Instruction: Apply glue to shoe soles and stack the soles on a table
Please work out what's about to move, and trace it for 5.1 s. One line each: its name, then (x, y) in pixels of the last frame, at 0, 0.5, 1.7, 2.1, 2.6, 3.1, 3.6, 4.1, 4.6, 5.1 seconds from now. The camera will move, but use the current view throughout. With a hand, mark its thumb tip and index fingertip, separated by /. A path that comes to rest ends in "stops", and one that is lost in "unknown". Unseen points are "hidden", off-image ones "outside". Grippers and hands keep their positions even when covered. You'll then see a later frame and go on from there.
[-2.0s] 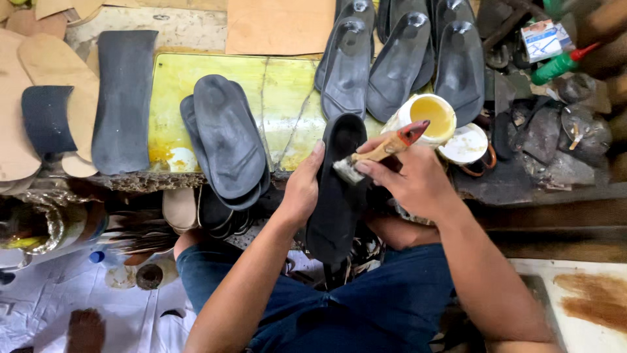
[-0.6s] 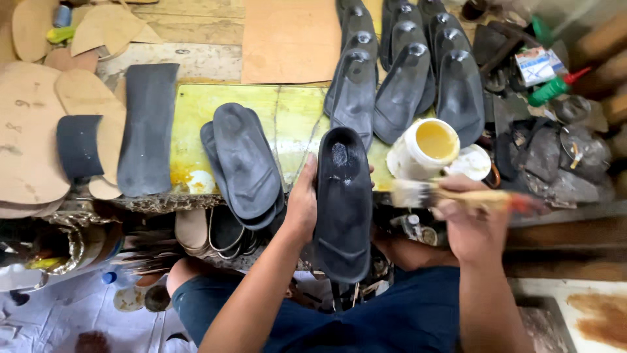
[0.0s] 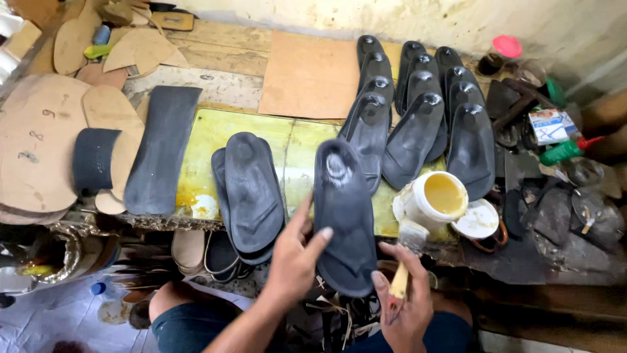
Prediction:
wooden-handled glue brush: (402, 275) hidden (394, 297) (465, 285) (466, 190) (536, 252) (372, 247) (369, 225) (358, 253) (361, 255)
black rubber sole: (344, 216) (338, 66) (334, 82) stops
black rubber sole: (254, 191) (254, 191) (253, 191) (256, 191) (334, 329) (353, 274) (336, 264) (321, 260) (315, 266) (319, 273)
left hand: (329, 228)/(309, 187) (326, 64)/(309, 48) (258, 170)/(223, 143) (244, 161)/(231, 148) (327, 289)/(328, 283) (326, 244)/(371, 245) (324, 227)/(350, 236) (322, 221)/(341, 232) (308, 223)/(332, 230) (293, 242)/(306, 230)

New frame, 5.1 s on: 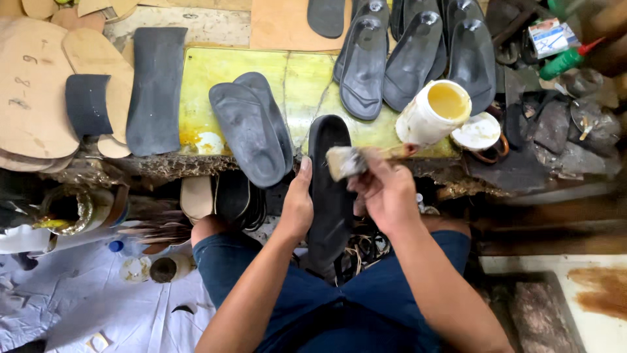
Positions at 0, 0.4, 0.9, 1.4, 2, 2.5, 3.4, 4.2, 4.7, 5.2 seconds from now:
wooden-handled glue brush: (372, 157) (365, 164) (488, 193) (469, 212) (447, 198) (425, 185) (399, 196) (427, 153) (506, 182) (419, 144)
black rubber sole: (330, 191) (321, 210) (316, 216) (324, 23) (328, 14) stops
black rubber sole: (247, 134) (247, 134) (247, 134) (247, 134) (247, 134) (247, 124) (208, 82) (357, 213) (291, 168) (353, 184)
left hand: (302, 165)/(313, 157) (300, 178)/(321, 167) (283, 174)/(312, 172) outside (329, 42)/(306, 13) (262, 133)/(218, 108) (234, 122)/(210, 103) (348, 211)/(373, 230) (317, 183)/(306, 148) (321, 166)/(371, 170)
right hand: (364, 154)/(359, 153) (343, 164)/(346, 157) (470, 211)/(462, 192) (466, 207)/(455, 203) (437, 199)/(430, 191) (418, 188)/(412, 178) (386, 197)/(380, 181) (377, 178)/(394, 150) (490, 171)/(501, 157) (407, 142)/(402, 138)

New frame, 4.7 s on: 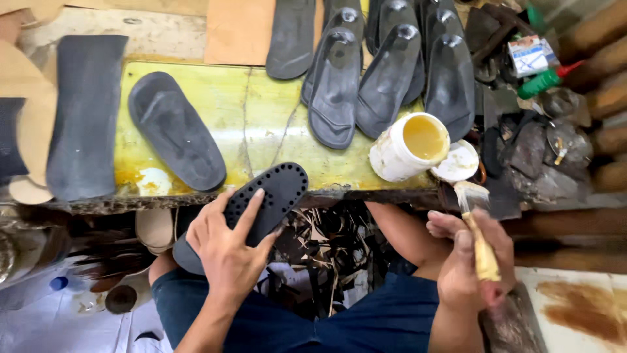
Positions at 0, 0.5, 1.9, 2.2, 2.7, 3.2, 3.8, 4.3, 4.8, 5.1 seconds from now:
wooden-handled glue brush: (481, 245) (389, 194) (375, 168) (352, 212) (363, 187) (346, 212) (350, 217) (369, 189) (419, 223) (430, 243)
black rubber sole: (245, 216) (316, 232) (318, 227) (307, 228) (309, 224) (306, 225) (304, 232) (301, 232) (295, 209) (290, 60)
left hand: (277, 227)/(262, 192) (280, 213)/(338, 212) (299, 203)/(331, 209) (295, 205)/(326, 210) (291, 205)/(325, 206) (287, 198)/(322, 202) (285, 203)/(320, 206) (283, 211)/(323, 210) (273, 175)/(295, 176) (267, 26)/(270, 13)
right hand: (464, 231)/(477, 214) (375, 193)/(370, 183) (351, 170)/(352, 175) (336, 197)/(328, 188) (347, 188)/(346, 205) (326, 214)/(322, 197) (323, 211)/(321, 199) (351, 186)/(357, 208) (395, 243)/(380, 225) (421, 239)/(411, 230)

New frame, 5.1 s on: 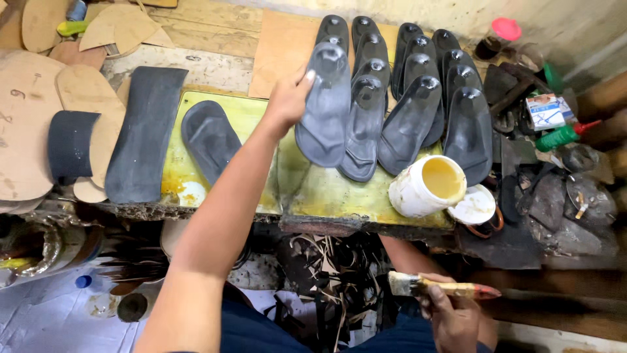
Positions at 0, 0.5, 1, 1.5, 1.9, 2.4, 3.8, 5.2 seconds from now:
wooden-handled glue brush: (444, 288) (422, 268) (440, 278) (385, 280) (390, 280) (427, 279) (540, 278) (394, 256)
black rubber sole: (213, 145) (213, 145) (213, 145) (223, 156) (259, 164) (256, 202) (315, 266) (344, 272)
left hand: (307, 78)/(310, 67) (334, 124)/(301, 92) (252, 141)/(216, 104) (202, 169)/(255, 134) (277, 198)/(243, 135) (280, 220)/(252, 190) (299, 250)/(333, 257) (335, 245)/(361, 265)
right hand: (435, 283)/(425, 273) (411, 266)/(404, 258) (424, 271)/(413, 262) (376, 278)/(368, 267) (381, 279)/(371, 267) (410, 280)/(400, 258) (500, 257)/(511, 232) (367, 247)/(369, 235)

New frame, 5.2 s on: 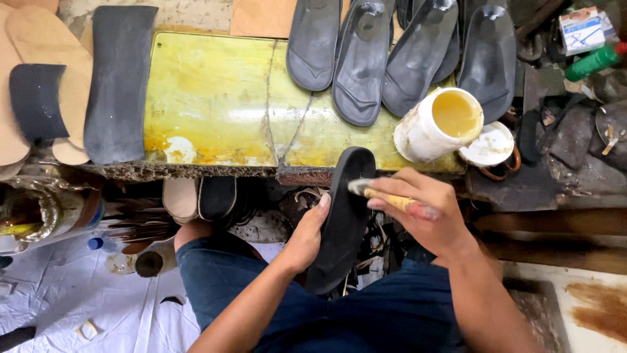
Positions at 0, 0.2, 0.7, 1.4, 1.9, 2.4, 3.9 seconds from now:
wooden-handled glue brush: (394, 200) (387, 181) (382, 177) (378, 167) (396, 134) (359, 159) (450, 103)
black rubber sole: (341, 221) (338, 214) (336, 209) (329, 204) (337, 208) (324, 200) (310, 90)
left hand: (331, 193)/(361, 213) (329, 193)/(354, 211) (325, 184)/(354, 199) (321, 179)/(350, 192) (327, 170)/(361, 186) (313, 170)/(348, 182) (301, 283)/(295, 264)
right hand: (364, 192)/(366, 180) (362, 177)/(366, 167) (374, 167)/(372, 169) (357, 168)/(360, 173) (374, 137)/(383, 142) (342, 159)/(340, 147) (463, 94)/(463, 85)

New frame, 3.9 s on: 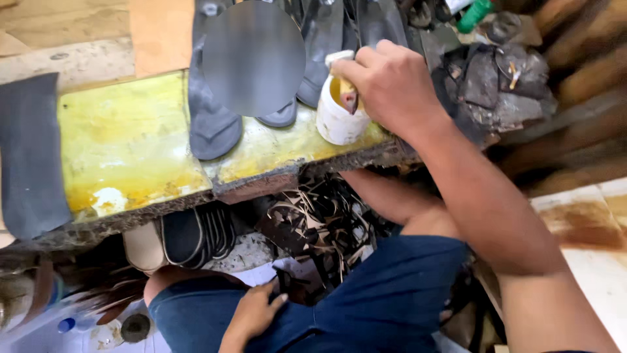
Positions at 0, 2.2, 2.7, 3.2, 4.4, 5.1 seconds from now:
wooden-handled glue brush: (345, 83) hidden hidden hidden (368, 93) (368, 93)
stack of black rubber soles: hidden (419, 231) (426, 220) (468, 253) (109, 186) (127, 177)
right hand: (353, 72)/(349, 64) (407, 232)/(398, 242) (414, 218)/(412, 237) (452, 283)/(455, 271) (327, 277)/(317, 268) (317, 271)/(310, 265)

